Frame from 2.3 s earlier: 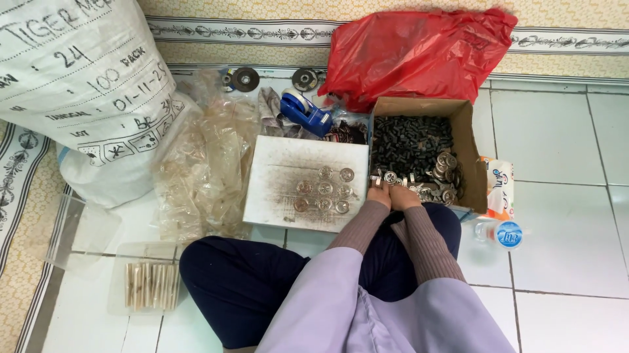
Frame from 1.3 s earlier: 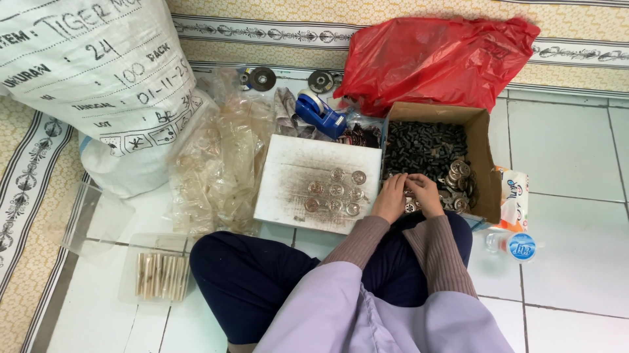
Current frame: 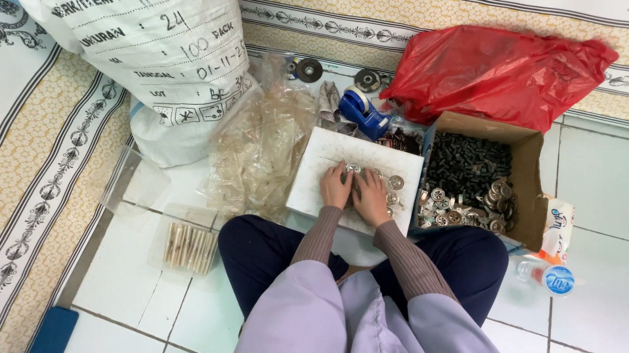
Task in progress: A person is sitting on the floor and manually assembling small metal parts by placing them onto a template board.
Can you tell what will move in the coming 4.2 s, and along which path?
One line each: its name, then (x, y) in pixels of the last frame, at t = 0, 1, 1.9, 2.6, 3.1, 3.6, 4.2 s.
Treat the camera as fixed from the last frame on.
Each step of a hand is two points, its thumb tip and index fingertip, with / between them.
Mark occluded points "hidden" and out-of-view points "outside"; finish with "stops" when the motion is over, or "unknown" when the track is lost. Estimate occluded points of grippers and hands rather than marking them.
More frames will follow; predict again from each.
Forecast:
left hand: (351, 172)/(344, 163) (363, 193)/(362, 175) (365, 195)/(361, 175) (405, 182)/(404, 166) (425, 216)/(428, 206) (426, 217)/(434, 191) (427, 213)/(433, 190)
right hand: (353, 192)/(354, 174) (362, 197)/(371, 177) (363, 198)/(374, 180) (448, 180)/(453, 176) (429, 211)/(436, 197) (441, 206)/(437, 197) (438, 200)/(439, 193)

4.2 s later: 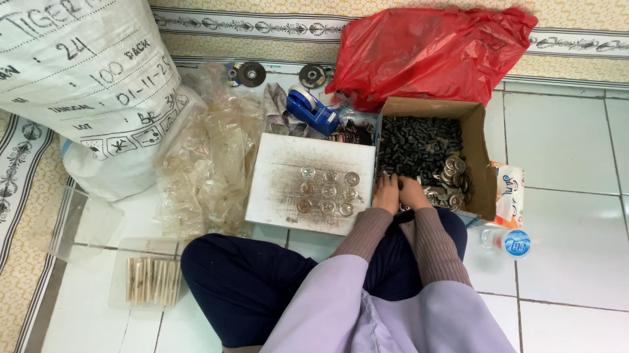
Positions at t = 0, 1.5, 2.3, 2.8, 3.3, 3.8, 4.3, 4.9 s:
round silver metal part: hidden (404, 168) (372, 166) (356, 158) stops
left hand: (390, 196)/(392, 173) (405, 173)/(401, 166) (328, 176)/(327, 167) (327, 179)/(326, 168) (338, 189)/(337, 170) (336, 188)/(337, 174) (289, 186)/(280, 169) (236, 201)/(228, 190)
right hand: (397, 181)/(397, 174) (411, 166)/(406, 159) (379, 166)/(377, 155) (364, 158)/(362, 150) (340, 208)/(348, 171) (353, 197)/(350, 175) (326, 188)/(328, 172) (242, 201)/(245, 190)

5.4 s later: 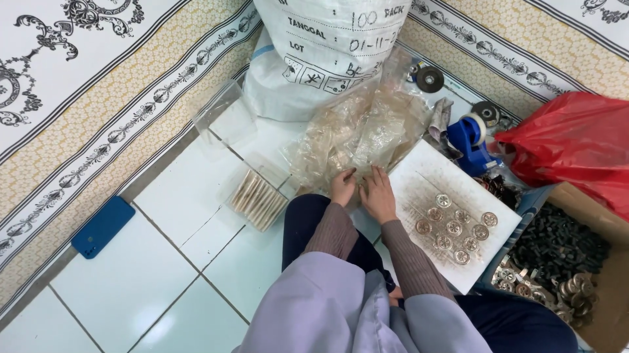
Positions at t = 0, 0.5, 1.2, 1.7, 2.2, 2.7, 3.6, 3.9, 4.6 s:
small clear plastic bag: (374, 142) (374, 143) (374, 159) (403, 183) (420, 192) (416, 199) (408, 191) (409, 190) (387, 171)
left hand: (355, 176)/(355, 167) (358, 178)/(356, 165) (370, 188)/(367, 172) (386, 197)/(403, 187) (422, 218)/(415, 195) (428, 215)/(429, 203) (420, 204)/(421, 201) (437, 211)/(437, 187) (386, 166)/(390, 150)
right hand: (358, 185)/(363, 178) (370, 185)/(380, 166) (391, 191)/(398, 184) (432, 202)/(428, 203) (449, 203)/(443, 204) (440, 207)/(443, 202) (431, 206)/(433, 199) (434, 208)/(432, 201) (414, 230)/(422, 215)

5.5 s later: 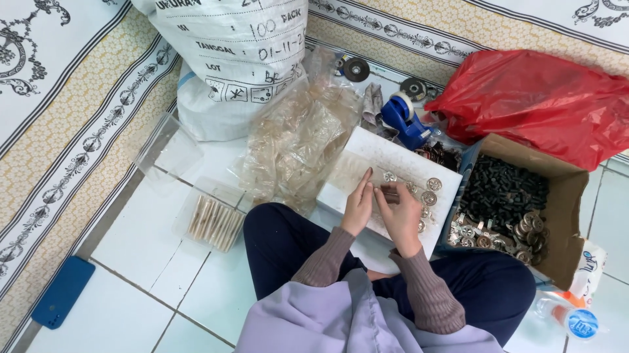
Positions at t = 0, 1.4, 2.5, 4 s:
small clear plastic bag: (352, 176) (319, 149) (301, 154) (339, 160)
left hand: (369, 183)/(370, 168) (328, 135)/(331, 122) (297, 136)/(304, 122) (333, 152)/(343, 137)
right hand: (375, 190)/(383, 186) (375, 188)/(383, 181) (374, 192)/(373, 178) (397, 200)/(408, 181)

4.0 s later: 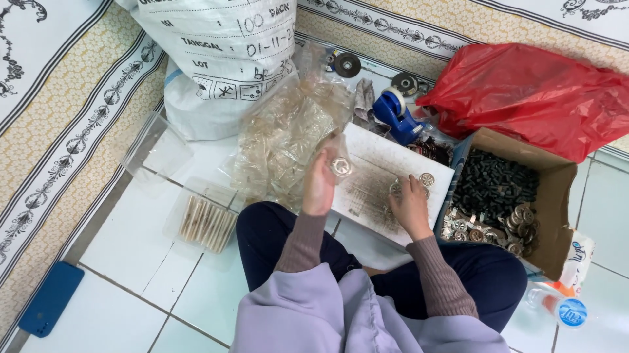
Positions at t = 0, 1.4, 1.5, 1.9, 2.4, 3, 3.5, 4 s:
small clear plastic bag: (330, 159) (352, 162) (355, 162) (358, 164) (347, 155) (351, 165) (349, 164) (345, 154)
left hand: (324, 150)/(334, 135) (358, 149)/(358, 133) (362, 149)/(362, 133) (362, 155)/(358, 138) (351, 147)/(347, 131) (396, 165)/(390, 152) (370, 153)/(368, 140) (351, 144)/(349, 128)
right hand: (389, 197)/(400, 178) (384, 183)/(380, 177) (384, 182)/(381, 179) (376, 172)/(377, 174) (389, 180)/(380, 165) (406, 177)/(417, 167) (414, 171)/(418, 170) (410, 174)/(413, 174)

